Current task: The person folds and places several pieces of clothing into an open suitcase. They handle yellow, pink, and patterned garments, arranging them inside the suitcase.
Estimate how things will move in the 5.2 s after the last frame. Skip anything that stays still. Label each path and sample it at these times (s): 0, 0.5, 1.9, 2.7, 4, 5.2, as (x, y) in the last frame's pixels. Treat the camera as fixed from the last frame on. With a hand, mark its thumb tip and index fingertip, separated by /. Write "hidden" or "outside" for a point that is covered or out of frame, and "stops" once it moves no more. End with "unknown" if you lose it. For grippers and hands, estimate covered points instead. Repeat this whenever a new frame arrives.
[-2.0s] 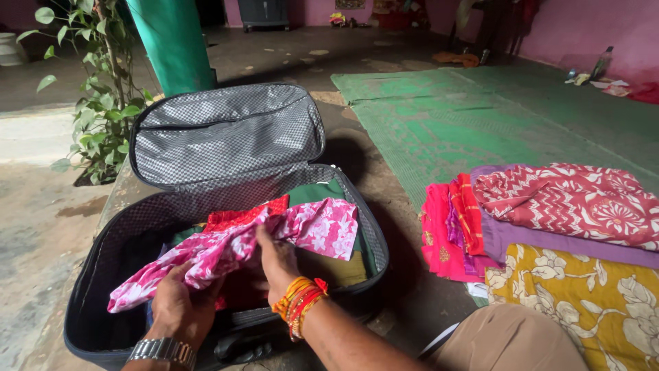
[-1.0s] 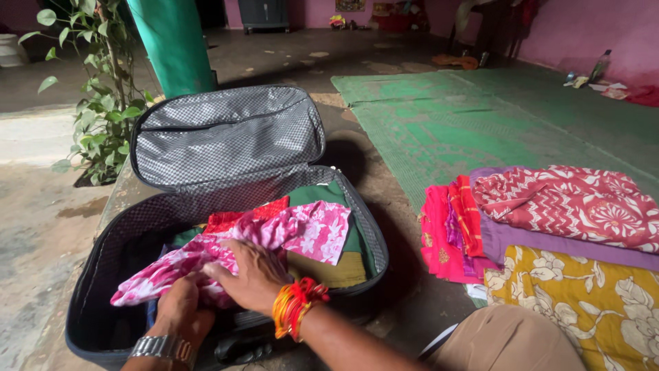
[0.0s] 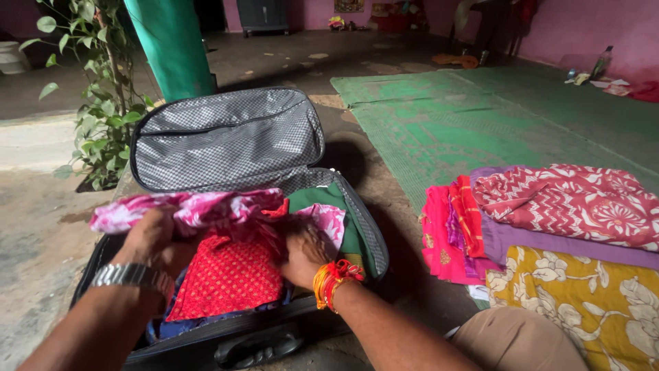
pink and white floral garment: (211, 211) (213, 222) (225, 234) (217, 257) (234, 240) (239, 231)
left hand: (181, 207)/(183, 200) (178, 223)/(190, 218) (171, 227)/(183, 217) (148, 247)/(171, 237) (179, 250)/(199, 247) (190, 242)/(215, 225)
right hand: (281, 261)/(288, 236) (289, 202)/(286, 201) (332, 193)/(323, 192) (323, 195)/(319, 192) (173, 274)/(188, 226) (303, 200)/(259, 206)

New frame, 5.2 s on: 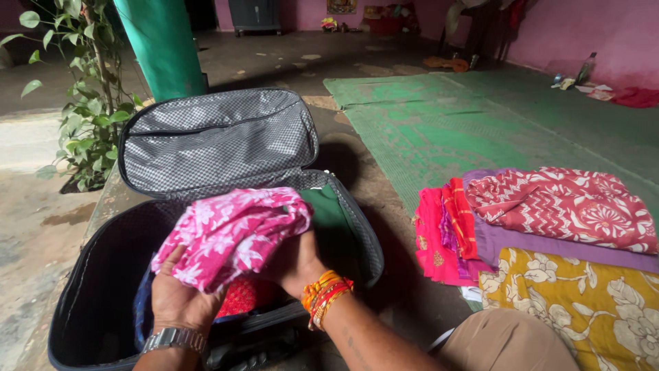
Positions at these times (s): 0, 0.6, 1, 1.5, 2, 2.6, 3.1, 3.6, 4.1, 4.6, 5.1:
pink and white floral garment: (233, 235) (253, 257) (253, 264) (253, 266) (255, 259) (256, 259) (252, 261) (259, 256) (285, 236) (294, 228) (331, 214)
left hand: (182, 246)/(209, 229) (214, 268)/(232, 264) (207, 262)/(218, 262) (221, 275)/(230, 267) (226, 272)/(234, 263) (221, 273)/(228, 263) (227, 273)/(230, 258) (223, 259)/(233, 254) (222, 217)/(238, 218) (227, 201)/(248, 204) (271, 180)/(289, 183)
right hand: (298, 204)/(254, 209) (307, 209)/(296, 209) (302, 236)/(297, 233) (297, 230)/(283, 233) (299, 236)/(289, 241) (292, 233)/(281, 234) (286, 244)/(286, 248) (302, 221)/(286, 229) (371, 166)/(317, 177) (399, 165)/(341, 171) (433, 153)/(376, 162)

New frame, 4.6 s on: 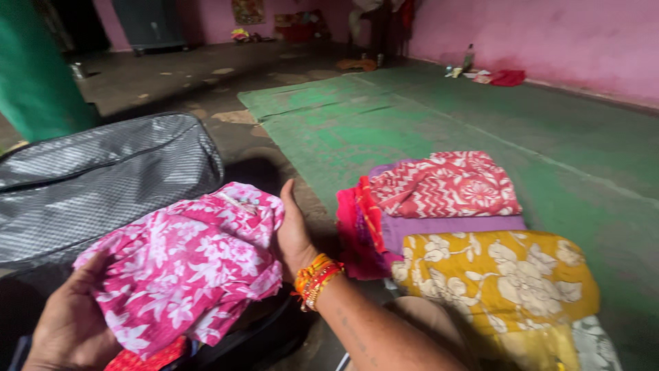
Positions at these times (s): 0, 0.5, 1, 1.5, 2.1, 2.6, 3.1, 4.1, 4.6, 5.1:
pink and white floral garment: (187, 266) (225, 243) (260, 231) (285, 220) (314, 213) (348, 203) (384, 198) (426, 197) (439, 200) (450, 203)
left hand: (102, 253)/(132, 250) (149, 221)/(175, 219) (186, 206)/(214, 207) (214, 190)/(239, 198) (249, 178)/(272, 185) (285, 167)/(308, 171) (319, 162)/(341, 167) (363, 161)/(383, 166) (381, 163)/(402, 166) (390, 165)/(405, 173)
right hand: (288, 179)/(230, 195) (317, 162)/(264, 180) (348, 154)/(296, 169) (377, 148)/(325, 160) (408, 148)/(356, 158) (440, 141)/(386, 150) (474, 138)/(421, 147) (525, 146)/(482, 155) (540, 146)/(489, 153) (548, 153)/(490, 160)

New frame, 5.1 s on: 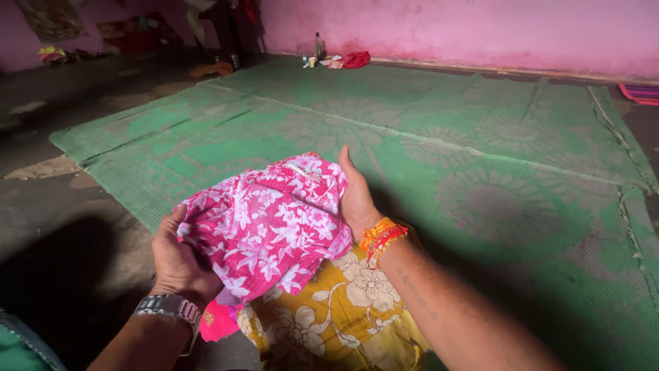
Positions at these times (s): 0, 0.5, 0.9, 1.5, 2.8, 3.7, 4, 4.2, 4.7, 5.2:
pink and white floral garment: (268, 222) (272, 211) (275, 198) (278, 202) (284, 210) (277, 210) stops
left hand: (184, 199)/(211, 200) (195, 189)/(211, 195) (203, 174)/(210, 189) (235, 197)/(239, 200) (254, 214)/(249, 219) (239, 232)/(189, 218) (240, 240)/(182, 219) (247, 241)/(190, 214) (277, 225)/(259, 195) (295, 230)/(274, 199)
right hand: (343, 144)/(297, 162) (349, 135)/(301, 154) (348, 124)/(305, 145) (343, 128)/(307, 151) (347, 145)/(316, 160) (328, 164)/(331, 154) (330, 167)/(337, 150) (320, 172)/(326, 156) (294, 207)/(287, 176) (292, 225)/(291, 185)

